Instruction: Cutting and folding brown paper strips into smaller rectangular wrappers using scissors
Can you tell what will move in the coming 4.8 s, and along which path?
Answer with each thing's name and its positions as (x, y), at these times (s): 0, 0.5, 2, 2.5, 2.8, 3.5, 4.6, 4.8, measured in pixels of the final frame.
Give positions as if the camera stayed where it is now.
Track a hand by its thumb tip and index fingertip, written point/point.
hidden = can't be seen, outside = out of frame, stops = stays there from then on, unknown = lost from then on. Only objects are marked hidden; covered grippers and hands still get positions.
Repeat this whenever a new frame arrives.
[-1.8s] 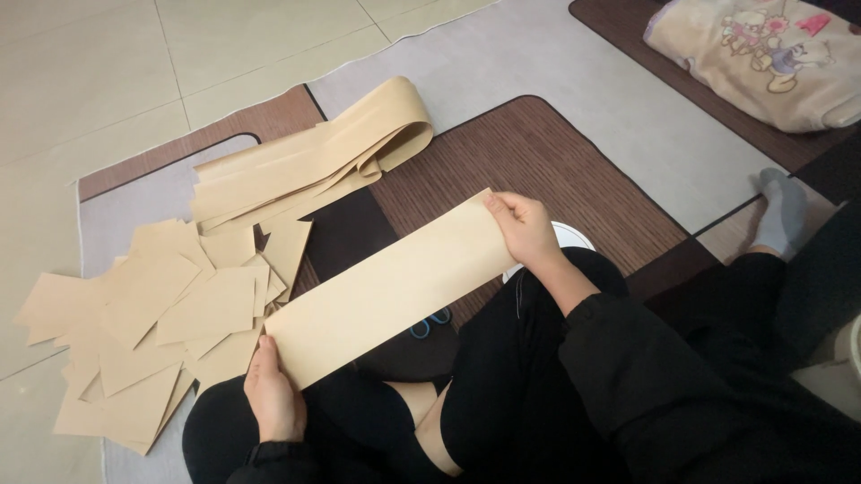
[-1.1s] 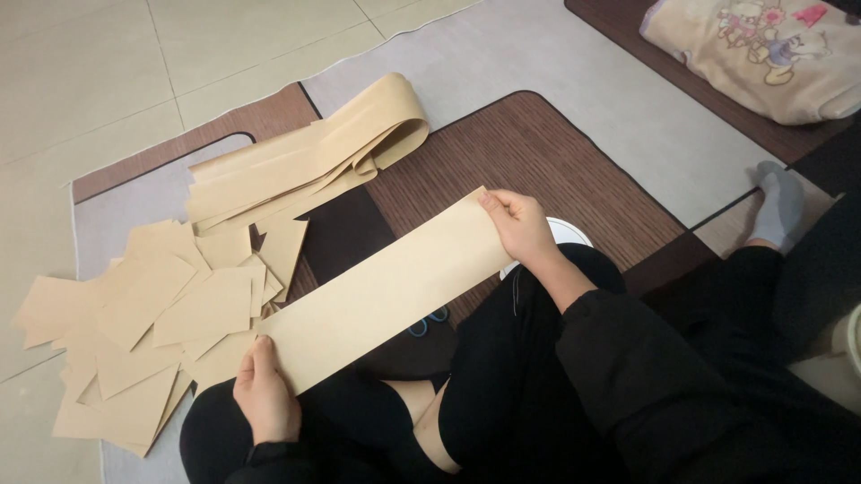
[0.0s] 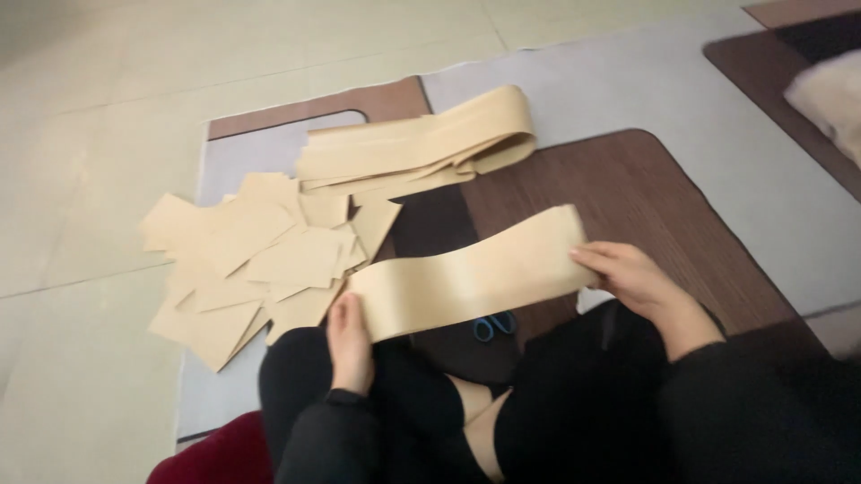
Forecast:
brown paper strip: (464, 280) (473, 232) (428, 276) (408, 287) (428, 258) (435, 285) (420, 246) (426, 255)
black and blue scissors: (491, 323) (491, 323) (491, 323) (491, 323) (491, 323) hidden (469, 396) (489, 396)
left hand: (351, 296)/(353, 291) (424, 322)/(429, 281) (330, 358)/(346, 325) (303, 391)/(326, 310) (352, 330)/(351, 337) (439, 307)/(435, 302) (407, 267)/(411, 256) (413, 271)/(421, 259)
right hand: (578, 252)/(572, 252) (483, 240)/(444, 230) (542, 234)/(529, 231) (524, 258)/(519, 251) (633, 235)/(585, 213) (504, 336)/(517, 320) (467, 470)/(449, 398) (510, 443)/(459, 394)

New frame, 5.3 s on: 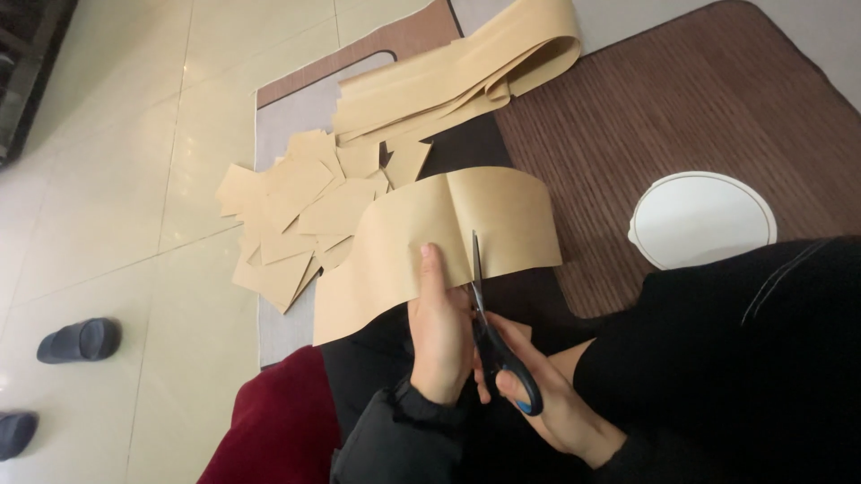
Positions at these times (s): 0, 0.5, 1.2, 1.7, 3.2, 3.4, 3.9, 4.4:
brown paper strip: (437, 231) (436, 233) (430, 230) (430, 231) (442, 260) (394, 290) (388, 276) (462, 271)
black and blue scissors: (487, 329) (487, 326) (478, 321) (477, 317) (496, 309) (492, 309) (523, 276) (534, 285)
left hand: (422, 254)/(452, 241) (428, 258)/(448, 241) (420, 256)/(441, 235) (419, 256)/(444, 240) (451, 280)/(477, 290) (447, 278)/(469, 262) (444, 279)/(424, 264) (495, 322)/(488, 303)
right hand: (499, 368)/(476, 317) (502, 364)/(479, 316) (485, 362)/(472, 318) (483, 362)/(475, 318) (502, 339)/(486, 316) (499, 342)/(482, 320) (529, 317)/(543, 283) (527, 302)/(533, 278)

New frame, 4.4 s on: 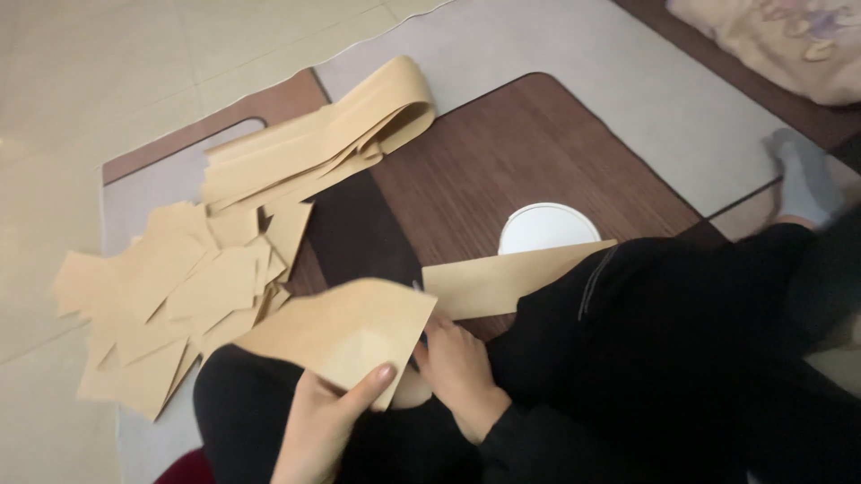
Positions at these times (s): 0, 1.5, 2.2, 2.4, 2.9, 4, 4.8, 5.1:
brown paper strip: (347, 329) (351, 382) (373, 323) (374, 332) (405, 355) (417, 359) (426, 359) (424, 359)
left hand: (384, 374)/(378, 356) (312, 366)/(323, 339) (341, 342)/(349, 325) (346, 341)/(352, 333) (387, 358)/(388, 350) (390, 352)/(399, 355) (399, 363)/(407, 380) (402, 367)/(407, 384)
right hand: (419, 346)/(422, 323) (382, 420)/(360, 414) (388, 355)/(400, 332) (409, 326)/(434, 286) (417, 313)/(422, 302) (440, 299)/(443, 295) stops

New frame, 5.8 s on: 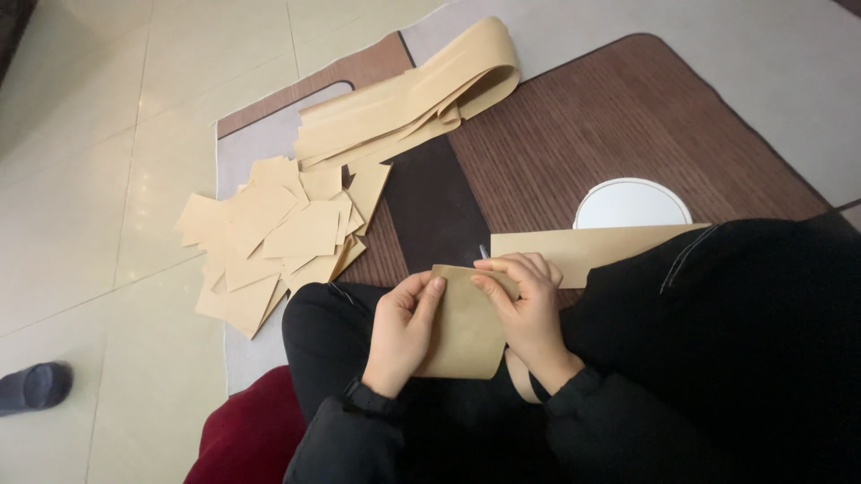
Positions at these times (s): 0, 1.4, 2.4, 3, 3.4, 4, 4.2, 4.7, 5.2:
brown paper strip: (465, 325) (459, 282) (473, 323) (452, 282) (457, 284) (462, 296) (483, 278) (440, 278) (456, 282)
left hand: (439, 283)/(451, 281) (375, 263)/(384, 268) (457, 304)/(449, 300) (432, 290)/(434, 288) (444, 296)/(444, 292) (412, 297)/(420, 294) (356, 294)/(363, 287) (384, 283)/(394, 298) (407, 302)/(371, 267)
right hand: (468, 276)/(474, 267) (528, 257)/(527, 258) (485, 274)/(482, 277) (499, 281)/(491, 282) (472, 298)/(468, 284) (487, 276)/(489, 276) (522, 252)/(521, 257) (500, 269)/(514, 232) (487, 300)/(480, 299)

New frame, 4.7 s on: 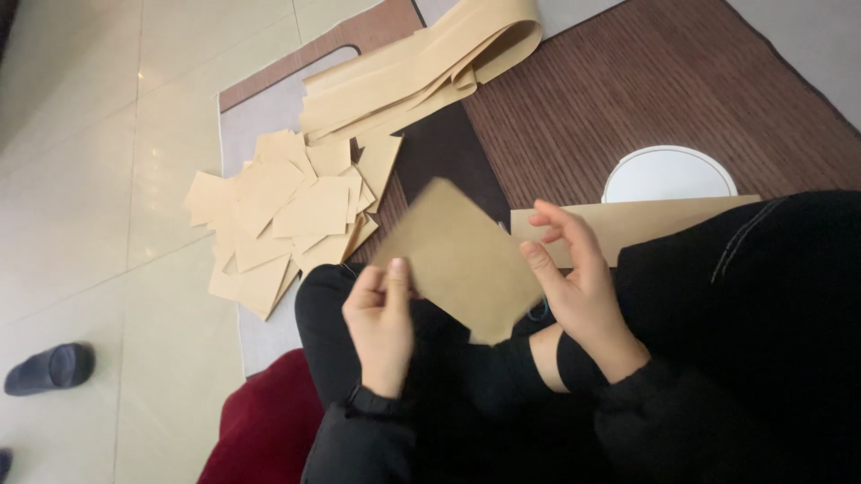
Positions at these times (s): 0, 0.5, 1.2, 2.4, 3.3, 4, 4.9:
brown paper strip: (457, 258) (474, 261) (456, 270) (434, 250) (406, 253) stops
black and blue scissors: (538, 309) hidden hidden (475, 340) (451, 313) (451, 305) (449, 306)
left hand: (398, 265)/(409, 280) (423, 282)/(383, 247) (455, 319)/(463, 288) (403, 268)/(411, 265) (424, 264)/(409, 262) (433, 264)/(421, 266) (424, 261)/(413, 261)
right hand: (523, 247)/(537, 206) (508, 279)/(500, 277) (519, 285)/(517, 260) (479, 363)/(480, 329) (448, 327)/(450, 317) (448, 316)/(451, 320) (446, 323)/(447, 315)

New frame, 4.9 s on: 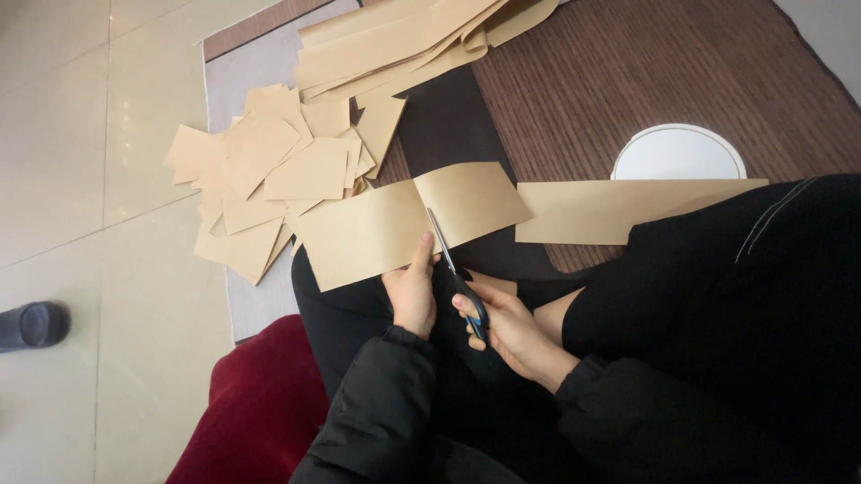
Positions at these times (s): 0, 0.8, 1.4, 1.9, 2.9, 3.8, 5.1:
brown paper strip: (414, 222) (397, 233) (424, 236) (432, 235) stops
left hand: (430, 232)/(418, 232) (419, 219)/(394, 223) (428, 243)/(419, 237) (429, 242)/(421, 239) (425, 242)/(423, 242) (424, 251)/(431, 241) (430, 242)/(425, 239)
right hand: (452, 297)/(452, 289) (451, 303)/(454, 294) (460, 285)/(458, 288) (458, 285)/(457, 287) (457, 286)/(456, 285) (468, 287)/(456, 288) (462, 278)/(460, 283)

